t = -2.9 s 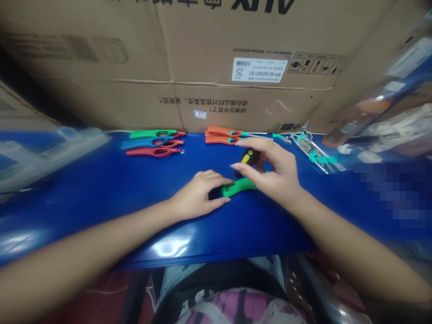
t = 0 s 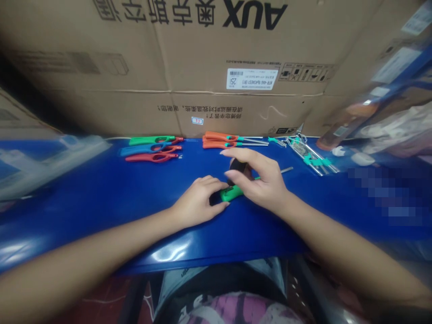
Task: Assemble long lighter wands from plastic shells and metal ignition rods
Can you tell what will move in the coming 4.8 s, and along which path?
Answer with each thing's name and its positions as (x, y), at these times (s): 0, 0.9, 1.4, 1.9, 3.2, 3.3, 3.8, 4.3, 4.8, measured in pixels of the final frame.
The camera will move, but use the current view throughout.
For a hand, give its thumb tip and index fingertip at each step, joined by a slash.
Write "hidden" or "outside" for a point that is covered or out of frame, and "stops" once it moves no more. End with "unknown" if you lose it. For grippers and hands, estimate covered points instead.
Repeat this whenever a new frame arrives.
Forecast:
green long lighter: (235, 192) (234, 192) (238, 190) (241, 184) (228, 144) (228, 139) stops
black and yellow screwdriver: (236, 168) (229, 172) (236, 168) (267, 137) hidden hidden (295, 161) stops
left hand: (228, 203)/(232, 190) (228, 203)/(229, 192) (228, 203)/(231, 190) (219, 197)/(228, 182) (215, 143)/(213, 144) (216, 139)/(214, 139) (216, 144)/(217, 140) (216, 144)/(217, 137) (216, 145)/(215, 141)
right hand: (230, 171)/(221, 156) (223, 178)/(218, 169) (230, 172)/(224, 161) (265, 132)/(271, 125) (269, 162)/(264, 148) (265, 163)/(262, 147) (256, 162)/(249, 152) stops

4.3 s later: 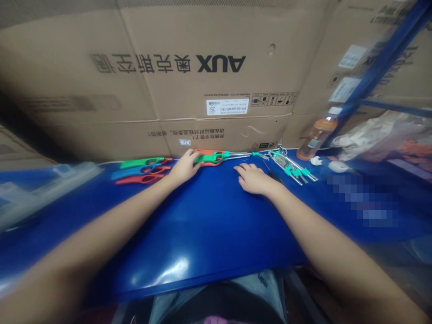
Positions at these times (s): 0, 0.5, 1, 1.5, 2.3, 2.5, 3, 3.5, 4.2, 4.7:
blue plastic shell half: (135, 170) (135, 170) (135, 170) (135, 170) (135, 170) (138, 171) (142, 165) (195, 197) (198, 197) (206, 188)
blue plastic shell half: (134, 173) (134, 173) (134, 173) (134, 173) (134, 173) (138, 174) (142, 167) (194, 201) (198, 201) (205, 197)
left hand: (203, 162)/(204, 156) (203, 163)/(202, 159) (201, 164)/(199, 159) (201, 162)/(198, 155) (150, 172)/(146, 171) (149, 174)/(148, 173) (143, 170)/(143, 170) (195, 202)/(196, 200) (192, 201)/(196, 189) (194, 201)/(195, 188)
right hand: (240, 177)/(234, 168) (239, 177)/(234, 168) (239, 177)/(234, 168) (239, 177)/(234, 169) (233, 182)/(228, 172) (233, 182)/(228, 172) (232, 183)/(228, 172) (209, 204)/(200, 194) (218, 207)/(222, 205) (224, 181)/(223, 183)

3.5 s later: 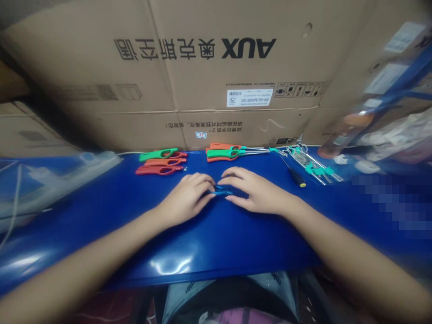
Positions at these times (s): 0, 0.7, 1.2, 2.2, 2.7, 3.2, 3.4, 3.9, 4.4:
blue plastic shell half: (219, 190) (220, 190) (227, 181) (224, 187) (226, 185) (231, 185) stops
blue plastic shell half: (219, 193) (220, 194) (226, 190) (225, 206) (229, 199) (233, 200) stops
metal ignition rod with white wires: hidden hidden hidden hidden hidden hidden (301, 156) (303, 146) (300, 157)
left hand: (214, 195)/(214, 193) (210, 194)/(213, 182) (212, 194)/(213, 181) (216, 202)/(219, 192) (215, 197)/(220, 196) (221, 209)/(223, 196) (220, 210)/(224, 198) (217, 207)/(218, 197) (217, 207)/(217, 198)
right hand: (229, 198)/(220, 187) (237, 202)/(240, 200) (243, 175)/(241, 178) (239, 198)/(239, 200) (240, 196)/(240, 194) (297, 164)/(298, 161) (300, 166)/(302, 163) (300, 152)/(301, 148) (293, 157)/(293, 158)

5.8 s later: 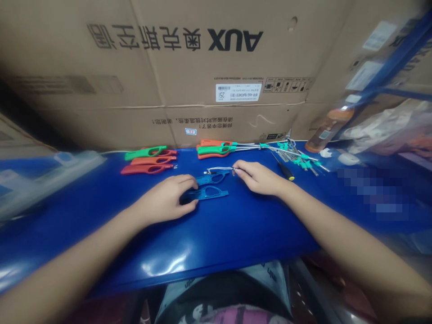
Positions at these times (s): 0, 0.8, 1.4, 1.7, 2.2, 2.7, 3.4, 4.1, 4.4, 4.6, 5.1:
metal ignition rod with white wires: (234, 169) (228, 181) (231, 183) (231, 181) (230, 185) (230, 187) (230, 186) (230, 188) (231, 188) (231, 190) (230, 193)
left hand: (198, 200)/(200, 191) (204, 194)/(206, 190) (203, 197)/(209, 186) (201, 195)/(210, 183) (199, 189)/(206, 183) (202, 189)/(204, 186) (201, 189)/(203, 187) (202, 191)/(204, 189) (200, 193)/(204, 192) stops
right hand: (235, 172)/(234, 176) (229, 187)/(231, 188) (229, 188)/(232, 185) (229, 186)/(236, 188) (229, 189)/(230, 189) (229, 189)/(227, 191) (231, 187)/(223, 190) (230, 190)/(223, 187) (231, 190)/(228, 191) (232, 191)/(229, 194) (230, 195)/(228, 197)

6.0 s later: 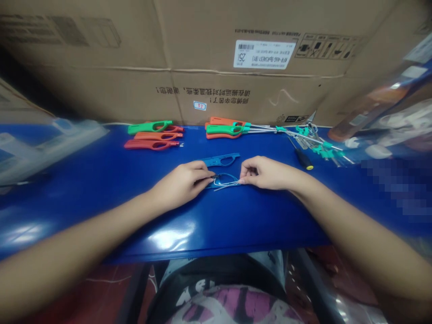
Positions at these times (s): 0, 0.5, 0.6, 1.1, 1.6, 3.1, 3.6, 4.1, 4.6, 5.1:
right hand: (237, 183)/(244, 182) (241, 182)/(232, 184) (241, 181)/(231, 184) (242, 182)/(233, 184) (241, 181)/(232, 183) (235, 179)/(231, 182) (237, 182)/(230, 183) stops

